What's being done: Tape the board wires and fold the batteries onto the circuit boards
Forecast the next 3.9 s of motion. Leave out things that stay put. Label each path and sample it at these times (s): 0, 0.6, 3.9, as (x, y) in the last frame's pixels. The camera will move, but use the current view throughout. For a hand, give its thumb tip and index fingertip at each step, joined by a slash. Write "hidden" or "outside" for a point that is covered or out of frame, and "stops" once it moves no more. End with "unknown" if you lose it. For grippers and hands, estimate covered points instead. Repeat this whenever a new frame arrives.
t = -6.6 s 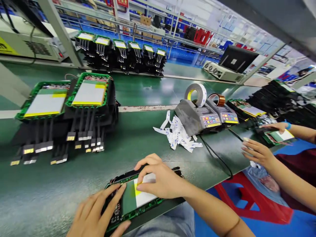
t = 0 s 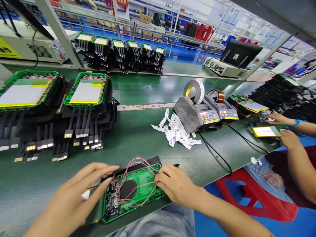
silver battery with yellow edges: (89, 201) (72, 207) (72, 207)
left hand: (119, 180)/(125, 167) (151, 176)/(153, 178) unknown
right hand: (157, 183)/(156, 183) (158, 187)/(158, 188) (162, 177)/(165, 174)

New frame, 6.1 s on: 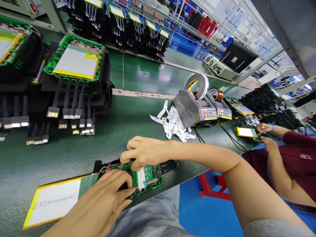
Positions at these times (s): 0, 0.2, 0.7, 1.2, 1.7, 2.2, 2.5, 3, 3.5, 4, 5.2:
white tape backing strip: (141, 178) (141, 178) (141, 178) (141, 179) (141, 181) (143, 177) (142, 186) (144, 186) (144, 183) (143, 167) hidden
right hand: (135, 167)/(142, 167) (137, 166)/(141, 166) (136, 166)/(136, 167) (139, 169)/(139, 166) (135, 170)/(138, 170) (146, 177)/(150, 178) (136, 182)/(140, 180) (141, 186)/(142, 184) (144, 186)/(144, 183) (145, 166)/(147, 167) (153, 166)/(148, 155)

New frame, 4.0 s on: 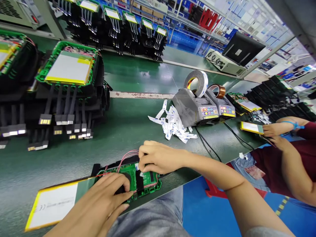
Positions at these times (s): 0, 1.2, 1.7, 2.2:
right hand: (142, 170)/(145, 170) (151, 169)/(146, 158) stops

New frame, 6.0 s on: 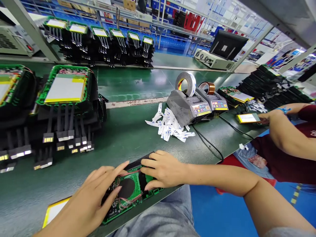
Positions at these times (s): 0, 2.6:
silver battery with yellow edges: (59, 211) (131, 183)
left hand: (118, 186)/(128, 165) (102, 204)/(107, 193)
right hand: (142, 196)/(143, 171) (113, 231)/(118, 170)

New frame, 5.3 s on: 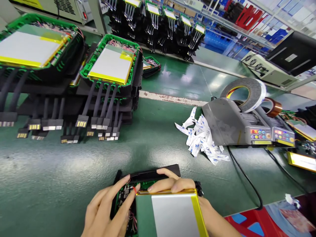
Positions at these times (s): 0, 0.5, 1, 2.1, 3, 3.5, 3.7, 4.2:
silver battery with yellow edges: (170, 216) (171, 214) (173, 215) (179, 211) (181, 212) (174, 212) (174, 214) (174, 212)
left hand: (118, 210)/(136, 189) (130, 196)/(141, 193) (132, 191)/(140, 194) (128, 208)/(134, 195) (130, 220)/(136, 219) (130, 224)/(137, 184) (135, 228)/(142, 187) (129, 215)/(135, 190)
right hand: outside/(160, 200) outside/(163, 198) outside/(169, 200) outside/(190, 190) outside/(192, 191) outside/(172, 191) outside/(175, 193) (178, 236)/(173, 190)

